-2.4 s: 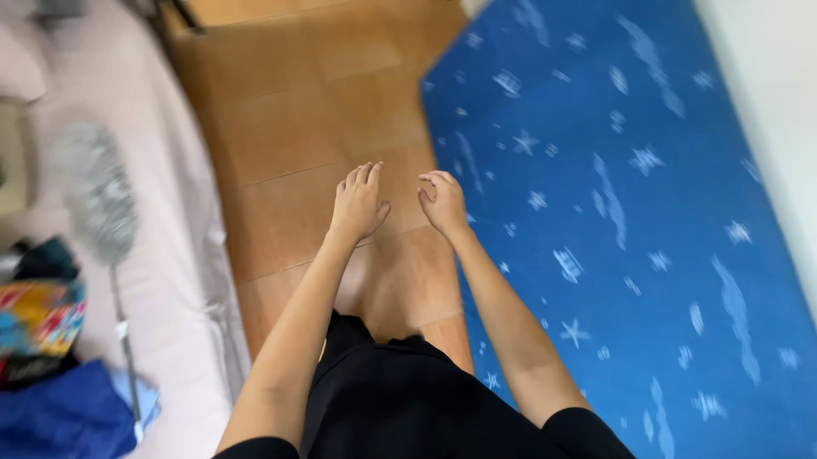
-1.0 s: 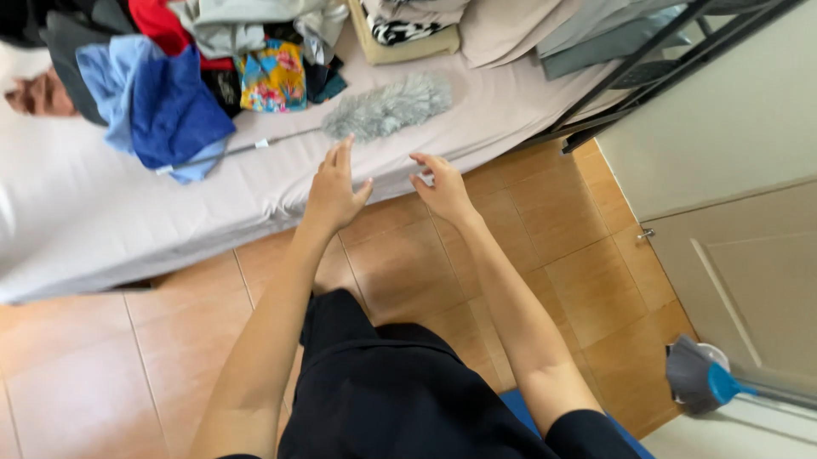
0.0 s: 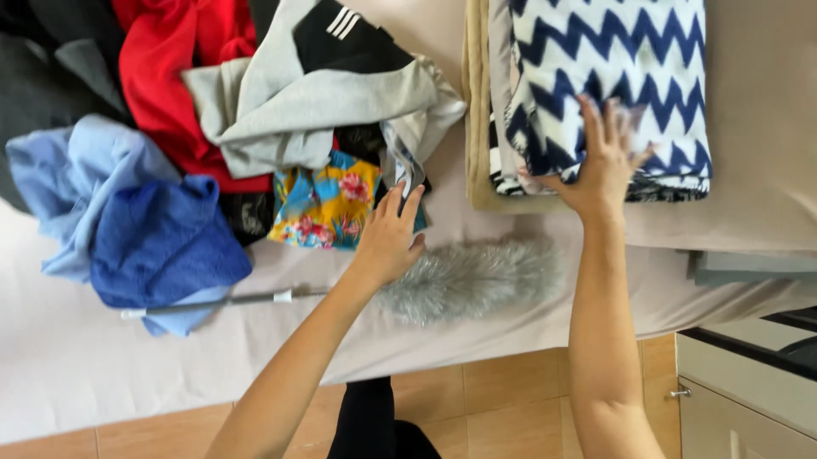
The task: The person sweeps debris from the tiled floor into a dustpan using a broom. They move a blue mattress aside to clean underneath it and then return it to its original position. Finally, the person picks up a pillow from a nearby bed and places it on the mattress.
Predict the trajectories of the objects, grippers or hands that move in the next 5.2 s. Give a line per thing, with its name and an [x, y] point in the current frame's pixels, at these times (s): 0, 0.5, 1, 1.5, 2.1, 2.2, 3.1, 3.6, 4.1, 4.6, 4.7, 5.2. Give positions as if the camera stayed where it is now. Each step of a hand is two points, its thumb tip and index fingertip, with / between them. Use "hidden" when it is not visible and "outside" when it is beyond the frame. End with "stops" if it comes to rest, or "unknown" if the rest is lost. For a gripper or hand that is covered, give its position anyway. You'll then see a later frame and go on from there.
navy and white zigzag blanket: [610, 83] [678, 82] [709, 28] [742, 44] [607, 56] [591, 68] [724, 4] [663, 48] [629, 93] hidden hidden hidden
pale pink bed sheet: [513, 172] [513, 172] [573, 131] [646, 80] [393, 96] [369, 122] [398, 129] [405, 157] [404, 263] outside outside outside
left hand: [422, 240]/[419, 187] [530, 189]/[518, 156] [498, 117]/[514, 128] [648, 113]/[638, 81] [412, 149]/[390, 133] [398, 181]/[381, 171] [406, 195]/[393, 188] [416, 231]/[392, 212] [404, 388]/[376, 340] outside outside outside
right hand: [534, 173]/[599, 98] [668, 145]/[648, 133] [586, 188]/[666, 130] [733, 163]/[748, 152] [597, 180]/[584, 156] [572, 196]/[559, 169] [690, 116]/[718, 101] [588, 164]/[590, 127] [445, 262]/[425, 230] outside outside outside

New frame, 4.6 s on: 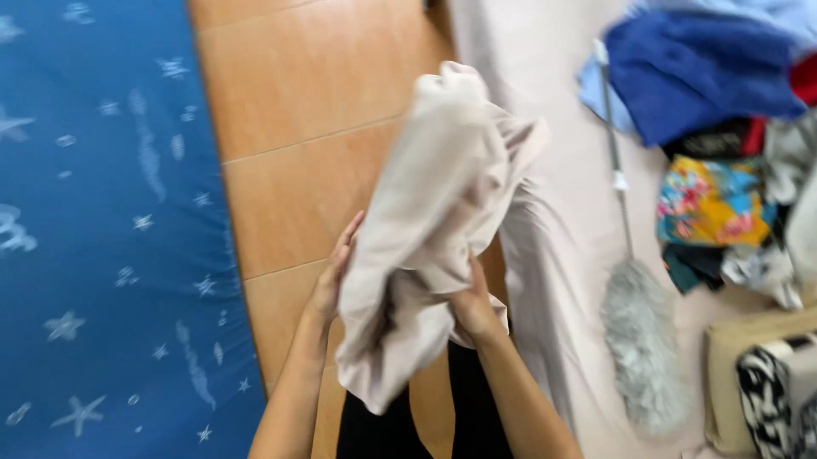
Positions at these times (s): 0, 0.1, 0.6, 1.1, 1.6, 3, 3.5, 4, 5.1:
pale pink bed sheet: [428, 229] [328, 189] [136, 113] [192, 66] outside outside outside outside outside
left hand: [366, 258]/[355, 215] [295, 225]/[292, 184] [82, 163]/[98, 112] [142, 70]/[153, 73] [46, 139]/[36, 135] outside outside [210, 11]/outside outside
right hand: [436, 277]/[448, 242] [359, 250]/[367, 205] [248, 62]/[251, 67] outside outside outside outside outside outside

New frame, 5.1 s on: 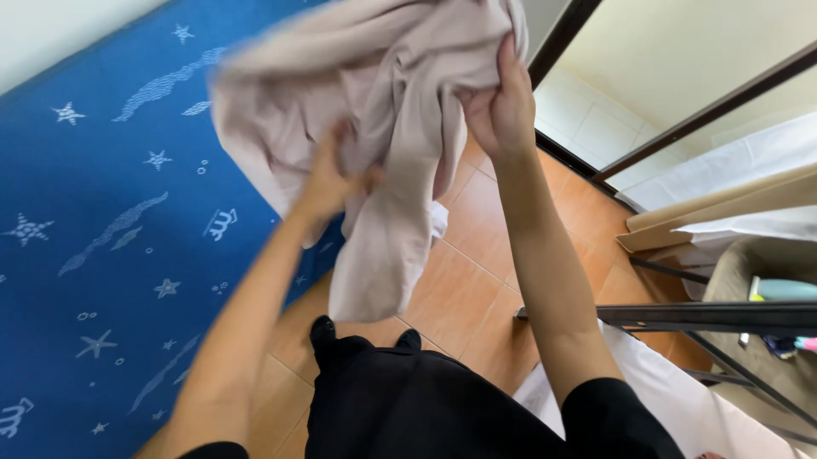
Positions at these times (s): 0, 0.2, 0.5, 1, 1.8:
pale pink bed sheet: [377, 121] [366, 150] [342, 146] [345, 187] [350, 181]
left hand: [380, 176]/[343, 118] [388, 189]/[380, 173] [268, 105]/[283, 96] [292, 89]/[312, 86] [273, 165]/[265, 169]
right hand: [511, 43]/[482, 17] [424, 48]/[395, 53] [484, 60]/[465, 61] [346, 199]/[353, 170] [381, 87]/[380, 104]

